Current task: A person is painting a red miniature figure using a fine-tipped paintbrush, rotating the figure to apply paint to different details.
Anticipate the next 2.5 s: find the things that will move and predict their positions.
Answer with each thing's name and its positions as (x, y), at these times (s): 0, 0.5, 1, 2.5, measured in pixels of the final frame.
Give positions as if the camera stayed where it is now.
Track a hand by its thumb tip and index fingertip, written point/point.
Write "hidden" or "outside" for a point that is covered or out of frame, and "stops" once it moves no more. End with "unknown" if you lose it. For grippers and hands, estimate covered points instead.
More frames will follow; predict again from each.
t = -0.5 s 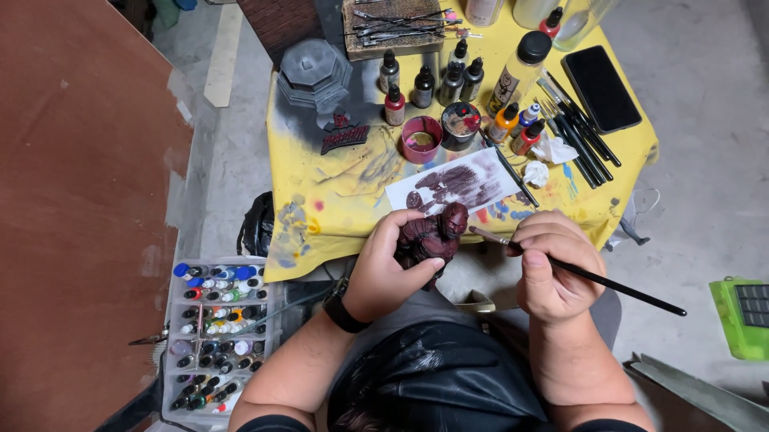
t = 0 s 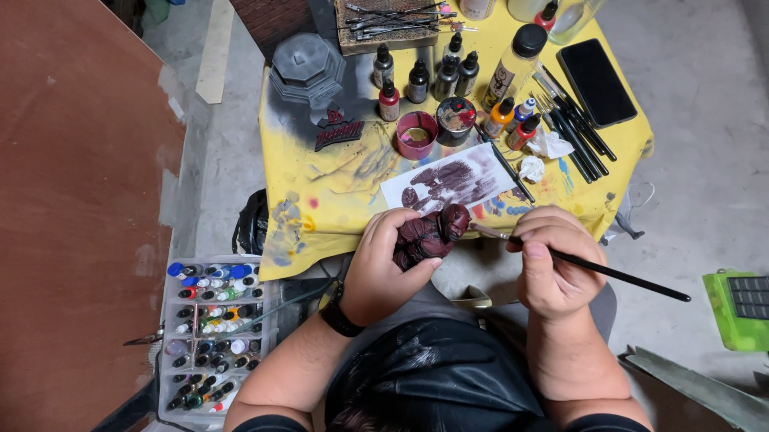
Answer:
long black-handled paintbrush: (582, 263) (566, 267) (572, 276) (544, 296)
right hand: (527, 240)/(524, 241) (515, 244)/(513, 243) (518, 253)/(515, 252) (497, 265)/(493, 264)

